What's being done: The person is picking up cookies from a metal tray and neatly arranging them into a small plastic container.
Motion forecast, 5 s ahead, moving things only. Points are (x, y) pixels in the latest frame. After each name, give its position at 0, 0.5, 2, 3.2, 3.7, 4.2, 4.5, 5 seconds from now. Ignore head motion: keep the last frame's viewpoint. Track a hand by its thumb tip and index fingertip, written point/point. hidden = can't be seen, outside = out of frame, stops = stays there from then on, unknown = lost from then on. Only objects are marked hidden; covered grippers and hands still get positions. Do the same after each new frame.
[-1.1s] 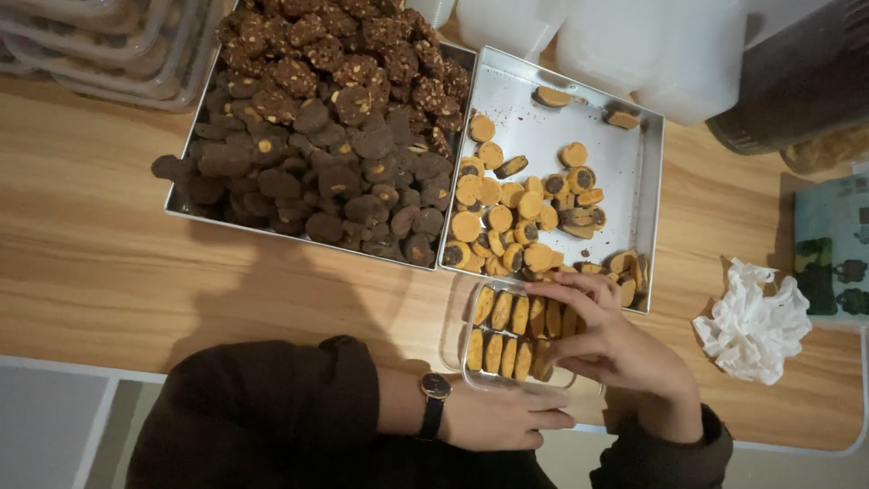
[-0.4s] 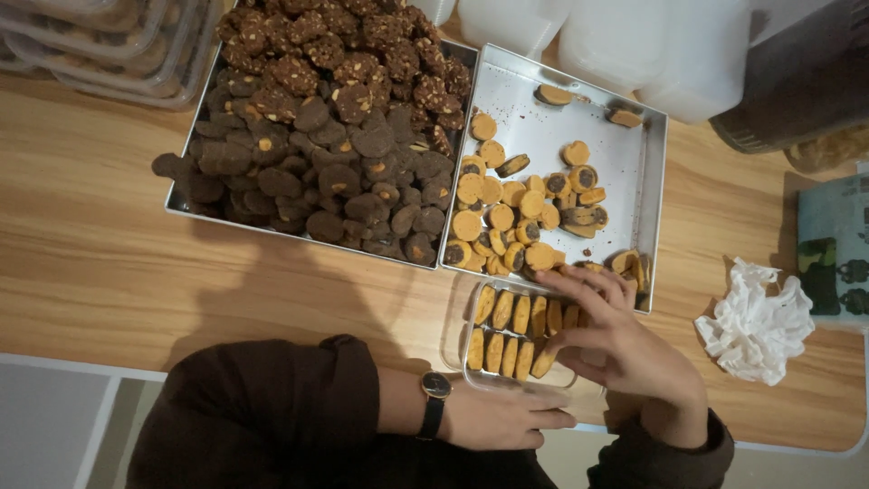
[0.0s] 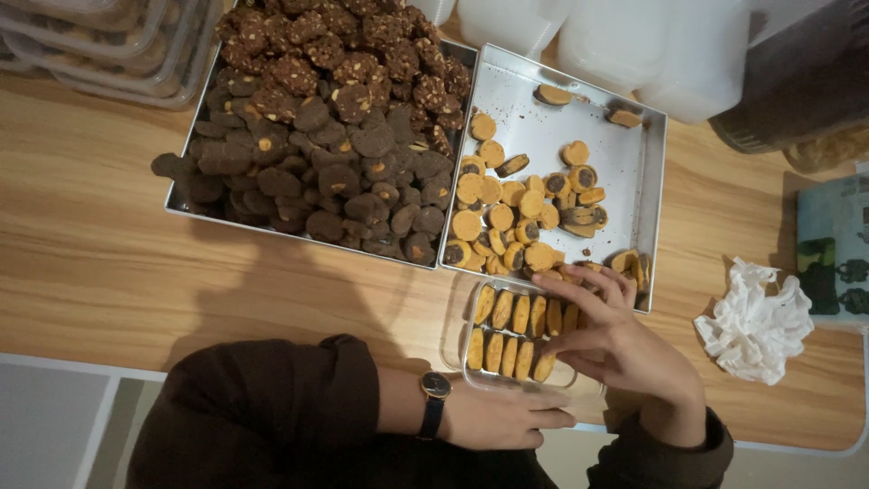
golden cookie with chocolate center: hidden hidden (643, 277) (647, 279) (644, 296) (643, 292) (650, 292) (622, 309)
right hand: (554, 358)/(538, 357) (553, 358)/(539, 359) (637, 272)/(643, 249) (646, 287)/(651, 280) (654, 303)/(654, 291) (652, 305)/(645, 284) (663, 304)/(665, 289) (633, 314)/(636, 305)

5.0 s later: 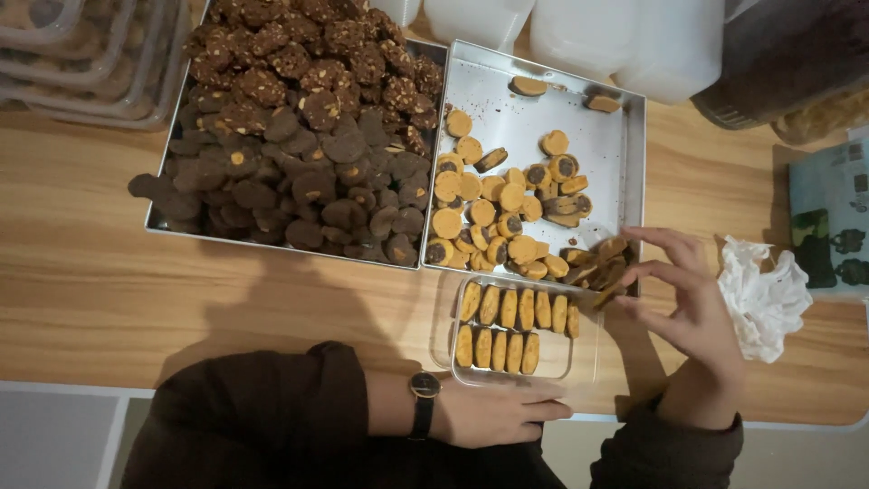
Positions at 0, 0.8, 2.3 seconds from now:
golden cookie with chocolate center: (607, 295) (562, 356) (584, 358)
right hand: (619, 300)/(620, 290) (579, 363)/(572, 355) (568, 367)/(542, 352)

